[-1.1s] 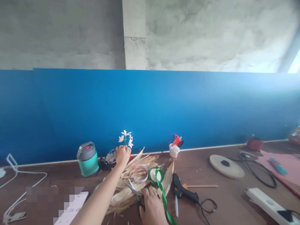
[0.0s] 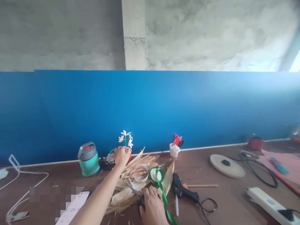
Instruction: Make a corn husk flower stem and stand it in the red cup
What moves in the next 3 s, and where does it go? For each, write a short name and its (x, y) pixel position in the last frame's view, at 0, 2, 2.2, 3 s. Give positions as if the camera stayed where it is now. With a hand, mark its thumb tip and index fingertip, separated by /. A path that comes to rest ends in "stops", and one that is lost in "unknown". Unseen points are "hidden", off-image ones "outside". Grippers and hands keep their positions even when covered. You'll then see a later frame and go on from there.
right hand: (145, 207)/(142, 194) (147, 201)/(145, 190) stops

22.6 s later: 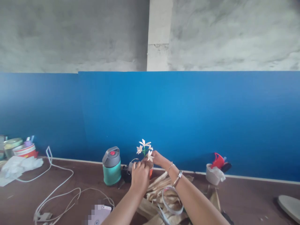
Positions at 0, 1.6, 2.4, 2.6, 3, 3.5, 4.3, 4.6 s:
white corn husk flower with green stem: (145, 150) (134, 154) (136, 151) (143, 149) (146, 147) (147, 145) (143, 151) (142, 151)
left hand: (148, 170)/(150, 169) (146, 167)/(150, 166) (153, 161)/(155, 158) (156, 161)/(158, 162) (159, 161)/(160, 165) (157, 161)/(157, 166) (154, 171)/(153, 175) (153, 172)/(153, 177)

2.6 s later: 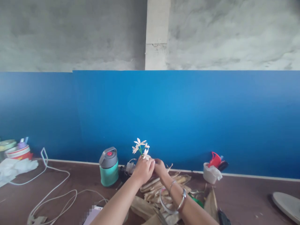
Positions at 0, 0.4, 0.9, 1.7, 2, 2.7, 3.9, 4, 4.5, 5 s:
white corn husk flower with green stem: (141, 149) (144, 147) (145, 145) (141, 151) (139, 151) (140, 151) (135, 149) (135, 149) (144, 150) (149, 152)
left hand: (153, 161)/(156, 162) (156, 160)/(158, 165) (155, 161)/(155, 166) (152, 171)/(151, 175) (151, 172)/(150, 177) (152, 168)/(150, 176) (139, 162)/(143, 162) (141, 162)/(144, 160) (143, 164)/(148, 165) (141, 165)/(146, 167)

